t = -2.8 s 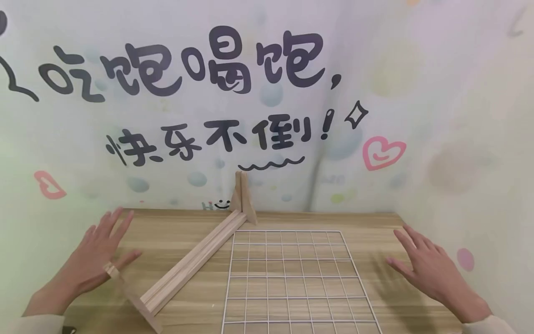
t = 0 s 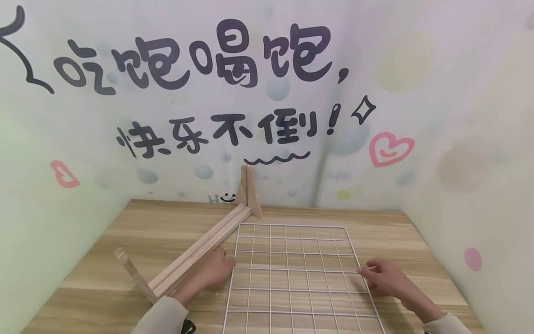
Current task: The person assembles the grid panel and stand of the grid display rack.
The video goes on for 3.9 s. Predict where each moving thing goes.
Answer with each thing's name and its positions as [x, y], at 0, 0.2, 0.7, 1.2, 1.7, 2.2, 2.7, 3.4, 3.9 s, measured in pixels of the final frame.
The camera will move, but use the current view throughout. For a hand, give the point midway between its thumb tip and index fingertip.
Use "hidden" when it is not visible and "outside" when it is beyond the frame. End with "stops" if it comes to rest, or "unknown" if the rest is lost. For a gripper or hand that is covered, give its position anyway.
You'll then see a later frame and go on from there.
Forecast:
white wire grid panel: [297, 273] [296, 273] [298, 274] [302, 266] [302, 257] [298, 245] [296, 231] [299, 219] [303, 212]
left hand: [232, 257] [235, 271] [232, 276] [240, 265] [236, 247] [233, 230] [230, 215] [232, 204] [234, 197]
right hand: [360, 267] [358, 273] [362, 281] [367, 270] [365, 253] [364, 237] [365, 221] [368, 210] [374, 204]

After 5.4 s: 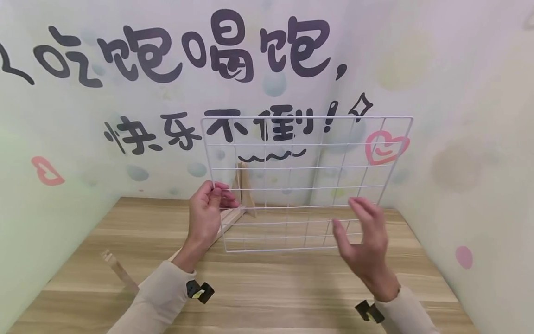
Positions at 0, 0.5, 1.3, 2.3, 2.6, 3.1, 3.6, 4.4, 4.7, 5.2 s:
white wire grid panel: [300, 191] [307, 192] [314, 194] [327, 193] [328, 192] [328, 192] [329, 191] [334, 188] [338, 187] [339, 186]
wooden rack stand: [199, 247] [199, 247] [199, 247] [199, 247] [199, 247] [199, 247] [194, 245] [203, 243] [211, 242] [225, 240]
left hand: [225, 187] [229, 187] [239, 193] [155, 212] [112, 227] [124, 275] [133, 276] [144, 266] [152, 260] [169, 249]
right hand: [342, 208] [301, 201] [303, 195] [317, 193] [318, 192] [319, 192] [320, 191] [325, 188] [327, 186] [329, 185]

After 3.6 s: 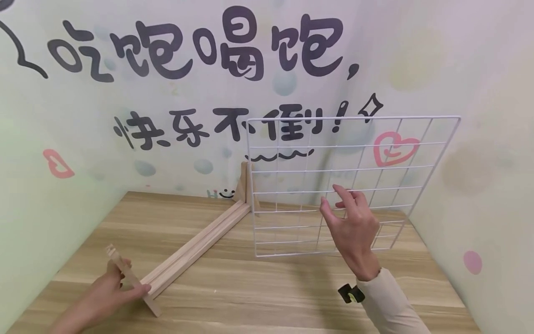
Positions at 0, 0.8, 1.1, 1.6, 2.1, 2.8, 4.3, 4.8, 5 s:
white wire grid panel: [338, 193] [343, 190] [347, 189] [349, 188] [353, 186] [355, 184] [355, 168] [347, 166] [344, 166]
wooden rack stand: [201, 243] [209, 242] [217, 240] [232, 239] [245, 236] [262, 238] [278, 241] stops
left hand: [138, 271] [149, 262] [158, 256] [175, 246] [189, 238] [205, 230] [222, 220] [219, 215] [218, 212]
right hand: [328, 192] [334, 189] [336, 188] [338, 187] [342, 186] [343, 182] [343, 167] [337, 164] [334, 165]

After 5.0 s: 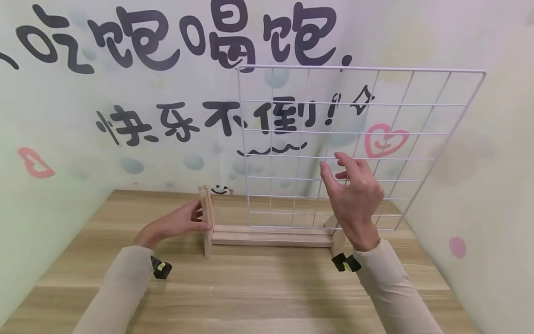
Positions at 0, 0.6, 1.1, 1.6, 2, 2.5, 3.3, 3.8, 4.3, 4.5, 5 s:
white wire grid panel: [340, 160] [332, 153] [323, 138] [313, 125] [304, 116] [295, 115] [291, 115] [291, 116] [289, 123] [289, 127] [288, 132]
right hand: [329, 158] [321, 151] [311, 139] [302, 126] [294, 117] [288, 114] [284, 115] [283, 115] [280, 121] [280, 125] [279, 131]

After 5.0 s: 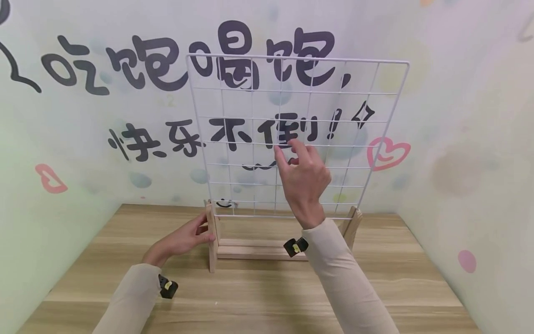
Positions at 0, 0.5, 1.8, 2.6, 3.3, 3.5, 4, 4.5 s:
white wire grid panel: [290, 146] [291, 150] [289, 161] [291, 162] [292, 166] [288, 164] [286, 169] [285, 178]
right hand: [281, 145] [283, 147] [281, 160] [283, 162] [358, 151] [370, 154] [366, 162] [360, 173]

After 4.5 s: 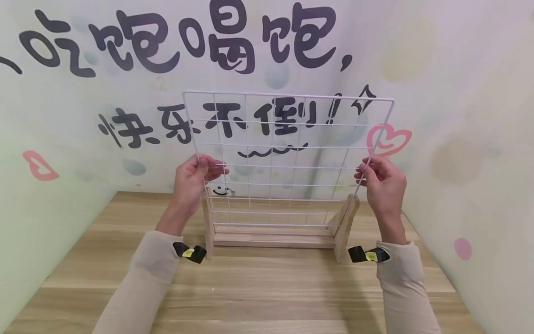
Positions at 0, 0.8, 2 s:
white wire grid panel: [282, 167] [281, 173] [282, 184]
left hand: [213, 160] [214, 167] [216, 177]
right hand: [360, 162] [358, 169] [352, 182]

